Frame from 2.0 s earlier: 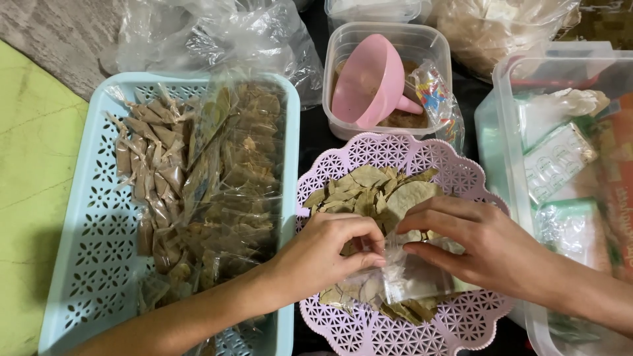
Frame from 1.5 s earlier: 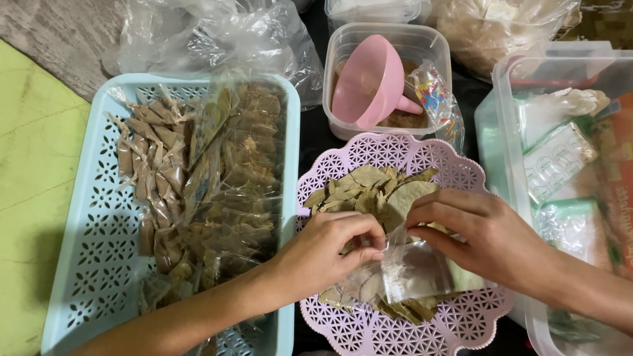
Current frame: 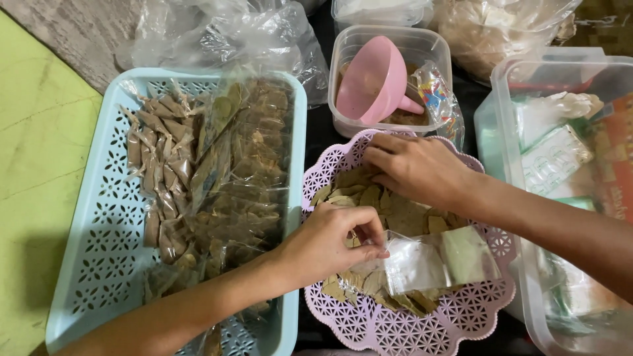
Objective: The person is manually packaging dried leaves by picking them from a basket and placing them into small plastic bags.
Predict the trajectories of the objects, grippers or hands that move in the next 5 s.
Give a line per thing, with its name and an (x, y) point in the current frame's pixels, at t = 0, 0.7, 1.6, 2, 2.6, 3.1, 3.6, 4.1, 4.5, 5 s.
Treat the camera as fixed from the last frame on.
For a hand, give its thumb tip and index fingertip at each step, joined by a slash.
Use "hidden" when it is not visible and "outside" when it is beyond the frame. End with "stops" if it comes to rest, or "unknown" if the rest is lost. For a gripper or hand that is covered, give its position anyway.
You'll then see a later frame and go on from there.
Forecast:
small clear plastic bag: (374, 261) (374, 258) (376, 256) (376, 255) (374, 231) (381, 230) stops
small dried bay leaf: hidden (422, 186) (408, 201) (409, 206) (389, 204) hidden hidden hidden hidden hidden
left hand: (384, 255)/(383, 249) (389, 252)/(381, 241) (391, 249)/(380, 240) (390, 247)/(381, 237) (371, 224)/(377, 215) (379, 226)/(376, 216) (378, 227)/(380, 220) (379, 229)/(381, 220) (381, 222)/(380, 210) (378, 223)/(380, 215)
right hand: (378, 179)/(367, 157) (429, 195)/(414, 163) (418, 200)/(417, 187) (419, 203)/(418, 191) (410, 207)/(399, 201) (403, 175)/(389, 159) (390, 230)/(370, 210) (396, 185)/(387, 178) (402, 178)/(394, 148) (402, 174)/(395, 160)

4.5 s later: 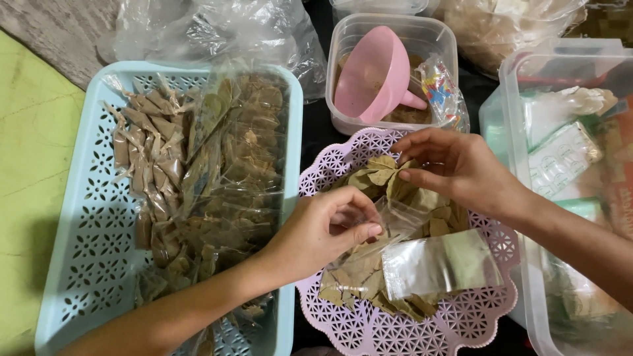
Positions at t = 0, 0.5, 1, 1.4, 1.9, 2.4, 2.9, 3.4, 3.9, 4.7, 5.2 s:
small clear plastic bag: (380, 235) (379, 237) (379, 235) (378, 231) (379, 231) (375, 230) (371, 223) (374, 226) stops
dried bay leaf: (395, 182) (393, 179) (428, 163) (443, 163) (435, 170) (404, 193) (398, 184) (382, 212) hidden hidden hidden
broad dried bay leaf: hidden hidden hidden hidden hidden hidden hidden hidden hidden (399, 160) (440, 175)
left hand: (379, 227)/(379, 215) (376, 229)/(379, 219) (380, 233)/(378, 226) (379, 229)/(378, 220) (379, 230)/(379, 217) (375, 226)/(378, 217) (370, 216)/(371, 207) (373, 224)/(375, 210) (375, 225)/(370, 209) stops
right hand: (402, 179)/(395, 148) (403, 175)/(396, 160) (428, 182)/(425, 143) (443, 179)/(457, 144) (443, 174)/(460, 145) (423, 190)/(408, 172) (425, 184)/(424, 161) (400, 220)/(381, 217) (399, 197)/(391, 166) (431, 165)/(417, 142) (468, 161)/(442, 149)

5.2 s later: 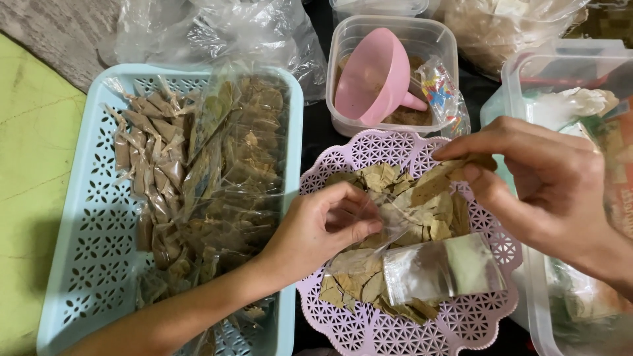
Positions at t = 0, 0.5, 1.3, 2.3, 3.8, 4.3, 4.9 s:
broad dried bay leaf: (441, 178) (414, 192) (380, 203) hidden hidden hidden hidden
right hand: (469, 164)/(443, 152) (422, 211)/(423, 162) (404, 215)/(389, 184) (398, 206)/(392, 202) (424, 218)/(412, 201) (422, 214)/(410, 199) (435, 182)/(435, 159)

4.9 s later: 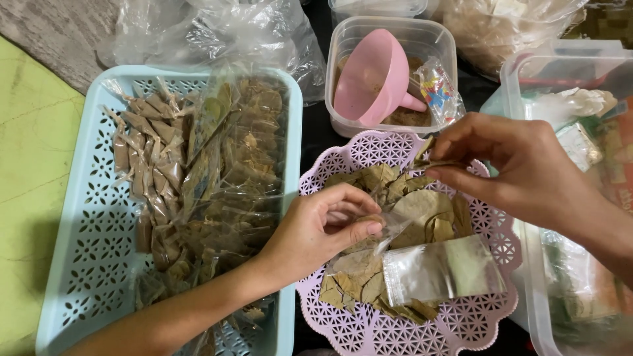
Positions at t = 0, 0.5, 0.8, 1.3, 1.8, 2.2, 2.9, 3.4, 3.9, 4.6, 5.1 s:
dried bay leaf: (435, 164) (435, 194) (432, 196) (408, 197) (394, 214) (383, 213) hidden hidden hidden hidden hidden
pointed brown bay leaf: hidden hidden hidden hidden hidden hidden hidden hidden (433, 193) (424, 194) (419, 187)
right hand: (435, 182)/(435, 159) (435, 217)/(425, 152) (435, 217)/(428, 190) (432, 206)/(418, 184) (428, 207)/(411, 185) (415, 239)/(385, 195) (443, 233)/(418, 199) (429, 214)/(430, 201) (440, 214)/(436, 173) (445, 195)/(434, 168) (445, 184)/(434, 173)

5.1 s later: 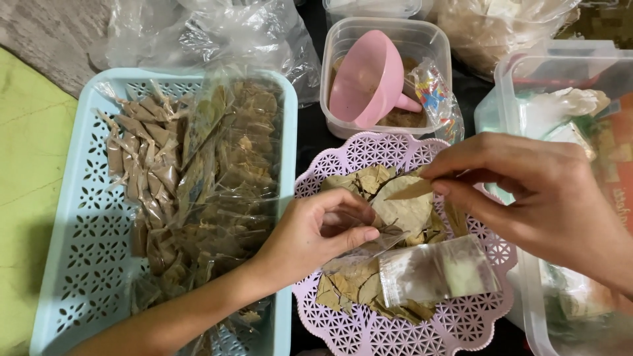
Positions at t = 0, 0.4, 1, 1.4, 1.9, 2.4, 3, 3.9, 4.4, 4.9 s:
small clear plastic bag: (370, 242) (370, 244) (372, 242) (378, 230) stops
pointed brown bay leaf: (411, 190) (413, 206) (390, 234) hidden hidden hidden hidden hidden hidden hidden
long dried bay leaf: hidden hidden hidden hidden hidden hidden hidden (373, 158) (369, 170) (380, 182)
yellow-brown bay leaf: hidden hidden hidden hidden hidden hidden hidden (402, 181) (406, 182) (415, 162)
right hand: (437, 186)/(426, 176) (432, 200)/(414, 186) (404, 236)/(386, 230) (442, 198)/(376, 193) (429, 209)/(403, 214) (399, 205)/(390, 192) (401, 219)/(391, 207) (406, 184)/(396, 150) (410, 177)/(396, 157) (420, 170)/(404, 141)

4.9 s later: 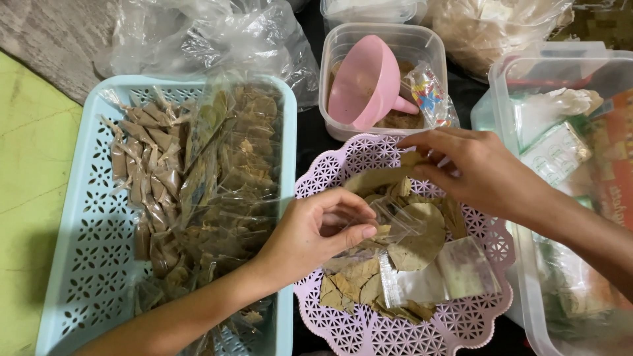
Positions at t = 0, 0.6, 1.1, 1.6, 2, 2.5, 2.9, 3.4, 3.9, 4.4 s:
yellow-brown bay leaf: (413, 162) (417, 173) (415, 164) (389, 200) (385, 200) (373, 219) hidden hidden hidden hidden
right hand: (419, 170)/(402, 142) (417, 178)/(407, 155) (432, 170)/(441, 150) (408, 204)/(411, 191) (401, 209)/(403, 182) (388, 224)/(374, 212) (404, 194)/(395, 190) (415, 187)/(407, 186) (426, 181)/(428, 180) (434, 177)/(436, 160)

